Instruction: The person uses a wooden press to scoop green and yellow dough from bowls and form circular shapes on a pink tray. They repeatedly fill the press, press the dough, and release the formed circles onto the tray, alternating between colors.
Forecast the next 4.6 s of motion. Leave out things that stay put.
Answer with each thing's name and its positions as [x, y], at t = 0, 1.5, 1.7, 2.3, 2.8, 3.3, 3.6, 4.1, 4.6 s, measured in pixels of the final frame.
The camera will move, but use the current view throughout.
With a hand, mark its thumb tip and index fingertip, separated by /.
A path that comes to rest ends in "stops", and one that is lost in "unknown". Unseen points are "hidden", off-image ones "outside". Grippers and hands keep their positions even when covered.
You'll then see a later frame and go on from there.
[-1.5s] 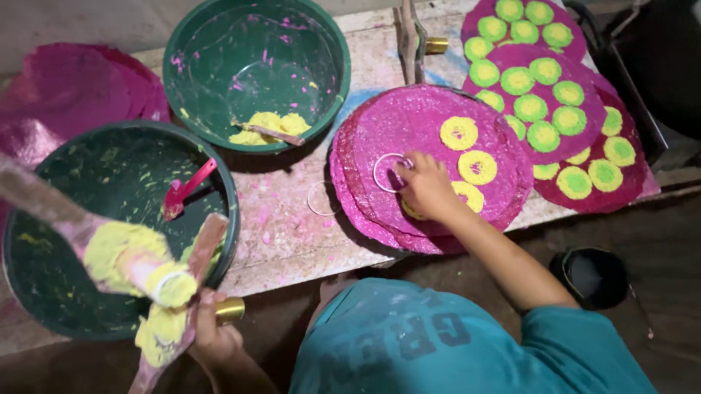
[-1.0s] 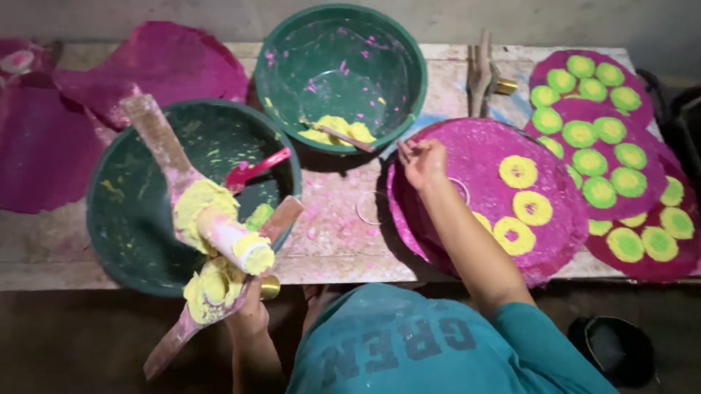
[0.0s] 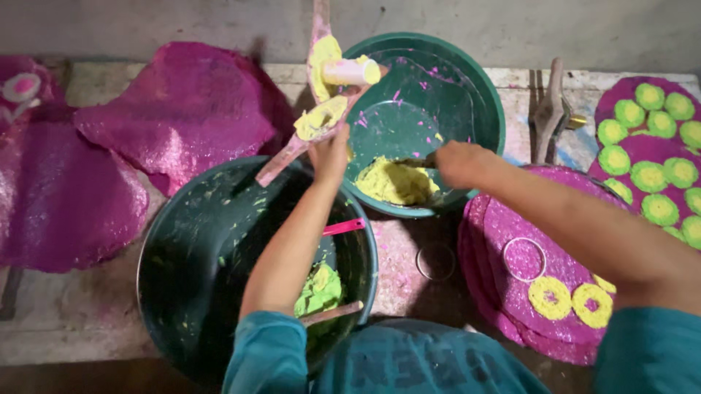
wooden press body with brass barrel: [318, 123] [354, 188] [358, 193] [341, 147] [356, 139] [371, 181] [342, 184] [345, 195] [317, 157]
wooden press plunger with white piston: [326, 68] [396, 141] [405, 137] [361, 70] [362, 49] [404, 126] [377, 137] [375, 146] [326, 88]
wooden spatula with yellow dough: [416, 163] [433, 198] [450, 185] [403, 178] [404, 172] [414, 173] [428, 194] [415, 204] [396, 188]
left hand: [347, 124]/[342, 116] [381, 191]/[379, 162] [378, 189]/[373, 147] [356, 127]/[336, 101] [364, 118]/[327, 76] [387, 189]/[368, 137] [365, 206]/[356, 169] [363, 199]/[373, 181] [341, 150]/[336, 125]
right hand: [448, 170]/[435, 167] [500, 220]/[458, 199] [515, 215]/[483, 191] [420, 205]/[408, 166] [426, 199]/[418, 171] [438, 190]/[423, 176] [488, 221]/[465, 200] [458, 232]/[425, 205] [423, 215]/[407, 187]

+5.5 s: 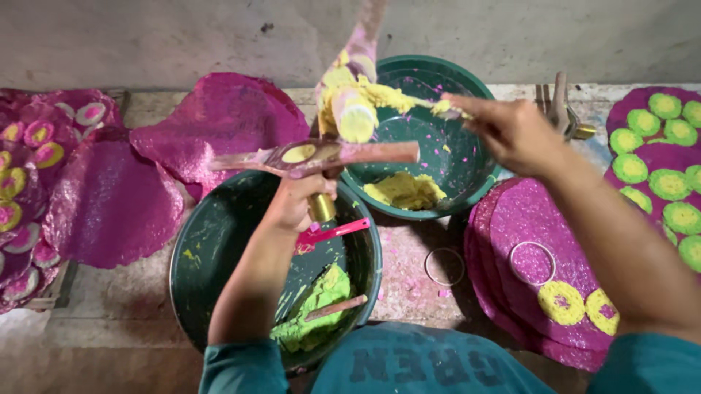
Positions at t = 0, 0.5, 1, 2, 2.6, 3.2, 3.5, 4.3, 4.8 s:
wooden press body with brass barrel: [305, 159] [352, 140] [276, 126] [493, 247] outside [603, 377] [620, 296] [581, 300] [553, 277]
wooden press plunger with white piston: [348, 88] [367, 54] [280, 47] [606, 188] outside outside outside [640, 290] [587, 272]
wooden spatula with yellow dough: [429, 105] [395, 116] [412, 139] [442, 212] stops
left hand: [327, 185]/[335, 158] [375, 158]/[370, 142] [315, 140]/[316, 126] [490, 290]/[520, 287] outside outside [581, 306]/[591, 255] [540, 208]/[565, 208] [501, 203]/[514, 205]
right hand: [468, 128]/[448, 98] [416, 148]/[410, 135] [430, 160]/[417, 137] outside outside outside outside/[653, 352] [672, 332]/[645, 364] [620, 298]/[613, 344]

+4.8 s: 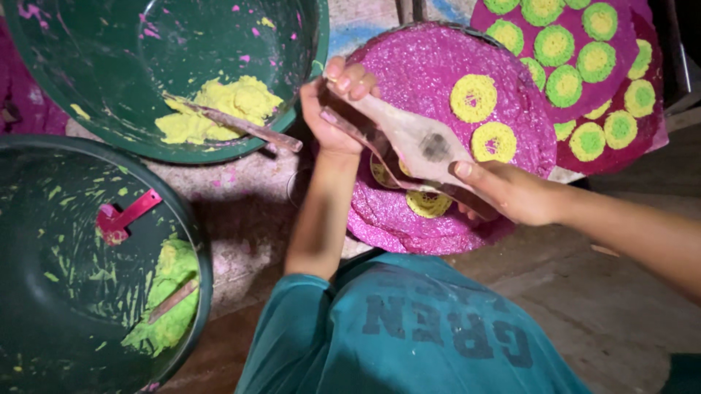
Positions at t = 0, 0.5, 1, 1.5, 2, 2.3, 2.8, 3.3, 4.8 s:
wooden press body with brass barrel: [394, 162] [384, 134] [412, 139] [560, 136] [601, 167] [574, 205] [620, 223] [599, 221] [615, 209]
wooden press plunger with white piston: [427, 144] [422, 136] [459, 138] [617, 148] [666, 184] [621, 205] [655, 235] [631, 232] [655, 218]
thin white ring mold: [391, 167] [391, 167] [391, 167] [398, 168] [410, 144] [445, 133] [509, 157] [509, 157] [431, 144]
left hand: [317, 83]/[332, 82] [318, 56]/[332, 65] [351, 83]/[382, 67] [395, 196]/[397, 124] [401, 178]/[399, 98] [431, 165]/[446, 87] [525, 231]/[556, 159] [618, 326]/[690, 305] [413, 171]/[421, 111]
right hand: [461, 165]/[462, 208] [449, 157]/[453, 182] [496, 160]/[499, 183] [648, 191]/[549, 156] [673, 228]/[558, 218] [589, 215]/[547, 251] [595, 268]/[578, 284] [580, 278]/[554, 309] [631, 261]/[550, 236]

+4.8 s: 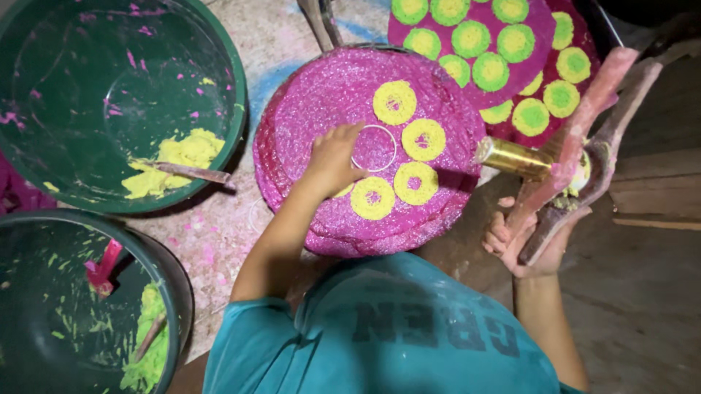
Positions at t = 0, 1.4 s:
wooden press body with brass barrel: [559, 170] [368, 136]
wooden press plunger with white piston: [597, 170] [395, 123]
left hand: [367, 176]/[361, 121] [284, 84]/[310, 99]
right hand: [592, 217]/[505, 208] [420, 129]/[436, 142]

